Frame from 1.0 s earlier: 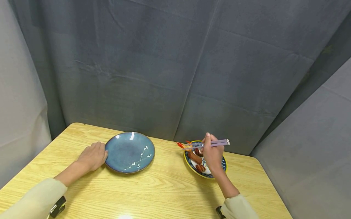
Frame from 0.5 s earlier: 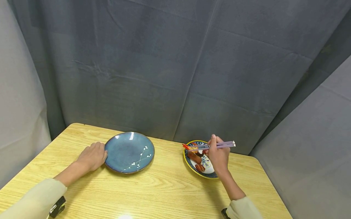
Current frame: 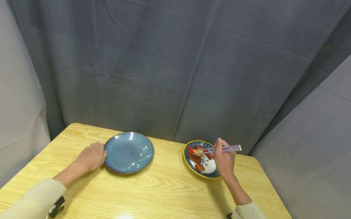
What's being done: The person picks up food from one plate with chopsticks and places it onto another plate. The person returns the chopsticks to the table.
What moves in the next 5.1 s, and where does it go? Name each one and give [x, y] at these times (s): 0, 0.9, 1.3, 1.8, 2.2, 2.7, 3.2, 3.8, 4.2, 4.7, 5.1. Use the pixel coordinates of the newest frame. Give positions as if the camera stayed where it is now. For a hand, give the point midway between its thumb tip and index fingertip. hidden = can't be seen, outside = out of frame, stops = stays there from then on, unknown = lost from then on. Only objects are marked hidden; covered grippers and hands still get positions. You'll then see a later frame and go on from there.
orange shrimp with red tail: [197, 151] [206, 159] [208, 160] [210, 162] stops
pair of purple chopsticks: [219, 150] [227, 156] [229, 157] [232, 158] [232, 160] [232, 161] [232, 161] [232, 161] [234, 160] [229, 160] [219, 161]
right hand: [220, 142] [229, 149] [231, 150] [233, 151] [233, 153] [233, 154] [233, 153] [234, 153] [235, 152] [230, 151] [220, 154]

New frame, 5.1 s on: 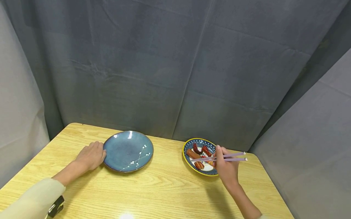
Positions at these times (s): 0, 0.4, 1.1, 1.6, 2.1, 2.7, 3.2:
pair of purple chopsticks: [218, 158] [206, 166] [195, 185] [182, 196] [178, 196] stops
right hand: [219, 151] [206, 159] [193, 179] [182, 200] [180, 213] [176, 215] [175, 215]

